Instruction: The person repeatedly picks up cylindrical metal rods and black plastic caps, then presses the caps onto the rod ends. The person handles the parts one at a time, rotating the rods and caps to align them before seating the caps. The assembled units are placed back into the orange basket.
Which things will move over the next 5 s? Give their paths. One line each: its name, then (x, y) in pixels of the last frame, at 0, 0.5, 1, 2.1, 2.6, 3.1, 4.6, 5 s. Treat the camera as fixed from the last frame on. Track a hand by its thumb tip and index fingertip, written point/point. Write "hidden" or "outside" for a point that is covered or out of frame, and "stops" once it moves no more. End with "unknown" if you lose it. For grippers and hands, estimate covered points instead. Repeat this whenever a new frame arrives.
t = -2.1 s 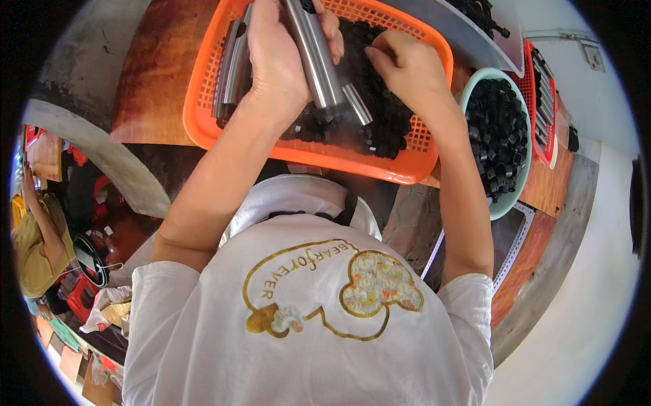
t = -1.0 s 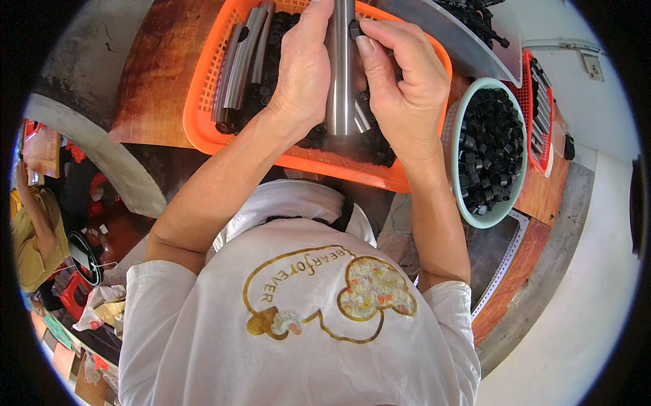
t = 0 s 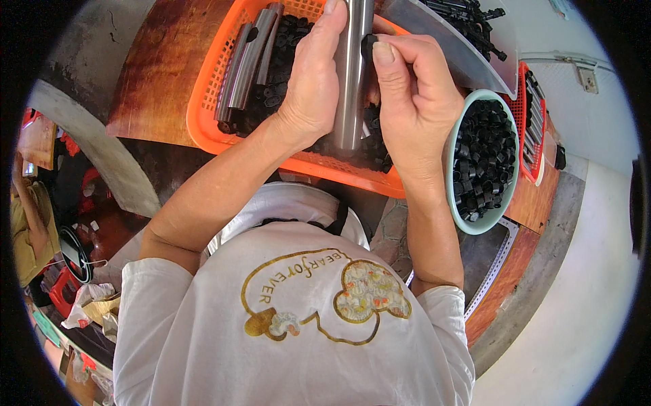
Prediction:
steel tube with side hole: (352, 75) (355, 76) (371, 86) (380, 91) (370, 88) (356, 85) (339, 72) (341, 70)
small black plastic cap: (368, 46) (368, 47) (391, 60) (397, 68) hidden hidden hidden hidden
left hand: (320, 5)/(373, 22) outside/(385, 15) (352, 11)/(392, 20) (368, 16)/(400, 53) (370, 28)/(387, 48) (382, 35)/(379, 50) (317, 1)/(349, 29) (352, 21)/(360, 37)
right hand: (369, 49)/(378, 47) (383, 38)/(368, 27) (407, 45)/(375, 26) (419, 59)/(368, 58) (384, 47)/(350, 54) (357, 43)/(330, 68) (335, 33)/(309, 42) (338, 28)/(307, 53)

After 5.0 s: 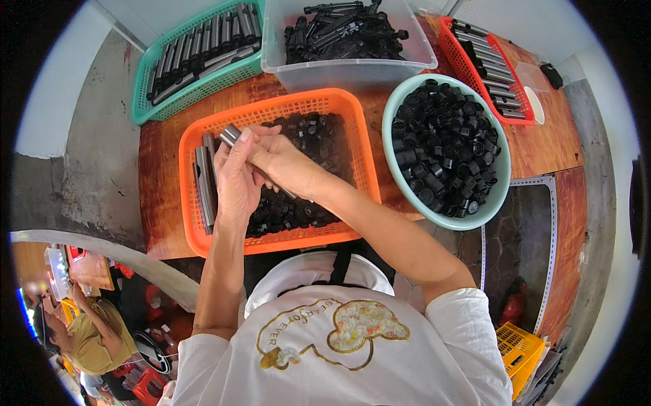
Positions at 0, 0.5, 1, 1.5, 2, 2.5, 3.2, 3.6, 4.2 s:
steel tube with side hole: (260, 164) (258, 168) (256, 166) (255, 165) (266, 167) (265, 171) (265, 171) (261, 174) (246, 168)
left hand: (240, 129)/(260, 131) (245, 135)/(261, 138) (242, 128)/(257, 139) (223, 114)/(254, 130) (234, 110)/(259, 111) (230, 114)/(252, 119) (230, 114)/(248, 117) (228, 114)/(245, 122) (201, 122)/(228, 130)
right hand: (238, 138)/(236, 165) (240, 139)/(239, 171) (241, 137)/(239, 165) (245, 126)/(250, 150) (251, 133)/(267, 135) (252, 143)/(273, 144) (242, 137)/(262, 137) (246, 137)/(256, 139) (312, 141)/(313, 132)

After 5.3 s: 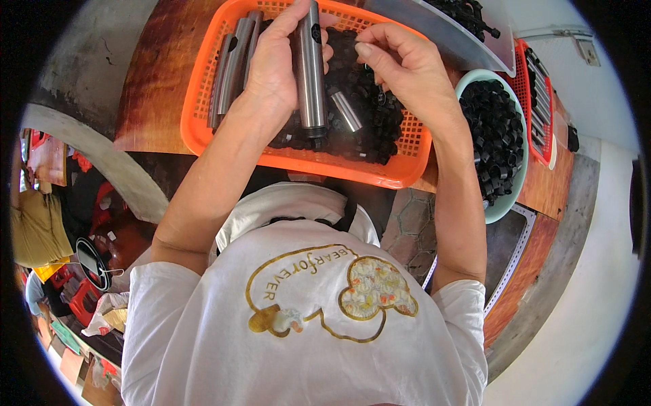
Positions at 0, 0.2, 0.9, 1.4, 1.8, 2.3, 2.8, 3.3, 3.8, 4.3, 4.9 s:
steel tube with side hole: (309, 67) (316, 71) (324, 73) (324, 72) (328, 72) (329, 72) (357, 75) (352, 75) (342, 86) (331, 89) (336, 93)
small black plastic cap: (355, 48) (349, 42) (328, 34) (331, 37) (340, 42) (341, 38) (366, 50) hidden hidden hidden hidden
left hand: outside/(322, 22) (309, 2)/(325, 23) (305, 3)/(323, 14) outside/(341, 17) (311, 1)/(347, 21) (317, 1)/(343, 20) (333, 6)/(366, 33) (334, 7)/(361, 40) (347, 15)/(346, 39) (346, 10)/(342, 38) (336, 15)/(353, 44)
right hand: (359, 47)/(357, 48) (355, 43)/(350, 40) (331, 28)/(334, 27) (337, 26)/(328, 31) (346, 25)/(325, 34) (345, 22)/(321, 25) (378, 31)/(333, 40) (372, 35)/(327, 64) (336, 21)/(310, 51) (323, 24)/(297, 49) (343, 19)/(309, 53)

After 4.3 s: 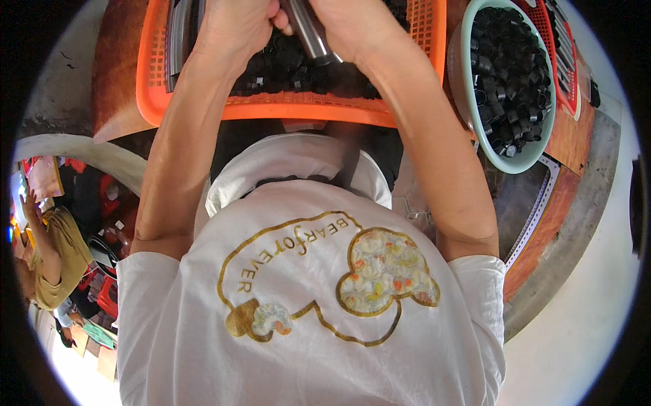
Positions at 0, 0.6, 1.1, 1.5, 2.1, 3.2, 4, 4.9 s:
steel tube with side hole: (301, 15) (308, 18) (304, 22) (300, 13) outside (303, 5) (314, 1) (325, 4)
right hand: outside outside outside outside outside outside/(282, 7) outside outside/(305, 1)

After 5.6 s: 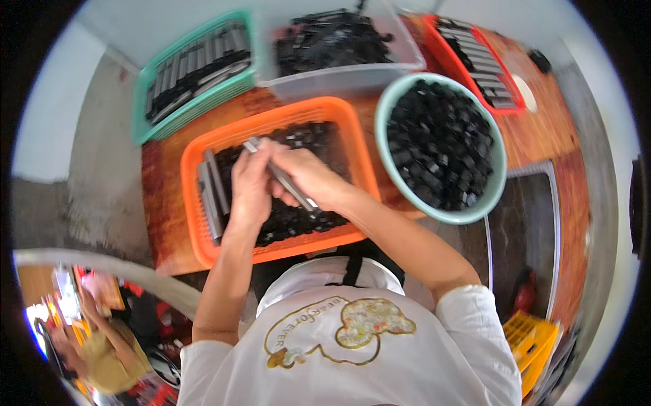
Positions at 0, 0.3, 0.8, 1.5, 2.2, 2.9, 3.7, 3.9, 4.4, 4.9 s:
left hand: (261, 140)/(281, 149) (254, 139)/(272, 146) (247, 133)/(268, 148) (244, 133)/(272, 141) (239, 136)/(273, 142) (236, 130)/(270, 148) (239, 131)/(268, 146) stops
right hand: (272, 141)/(269, 177) (269, 136)/(264, 176) (272, 140)/(265, 172) (284, 126)/(256, 158) (268, 141)/(259, 172) (272, 142)/(254, 167) (273, 143)/(259, 173) stops

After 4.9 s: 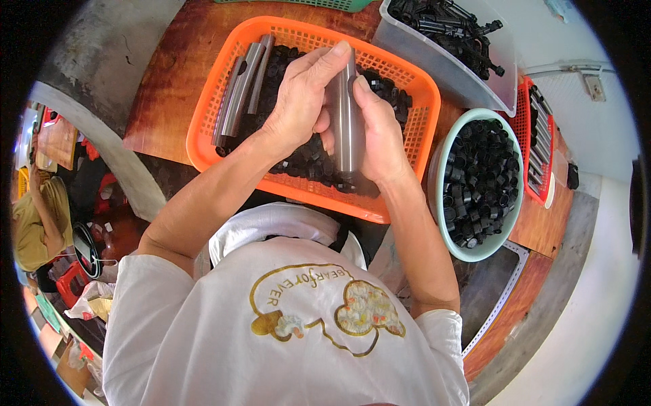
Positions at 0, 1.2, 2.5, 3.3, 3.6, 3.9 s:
steel tube with side hole: (345, 114) (349, 112) (338, 119) (351, 116) (333, 111) (327, 113)
left hand: (347, 44)/(351, 75) (371, 74)/(360, 96) (359, 71)/(350, 92) (343, 48)/(353, 89) (345, 43)/(359, 71) (345, 43)/(359, 68)
right hand: (363, 73)/(320, 95) (360, 79)/(332, 97) (346, 83)/(317, 107) (370, 68)/(325, 102) (368, 66)/(333, 105) (352, 66)/(338, 97)

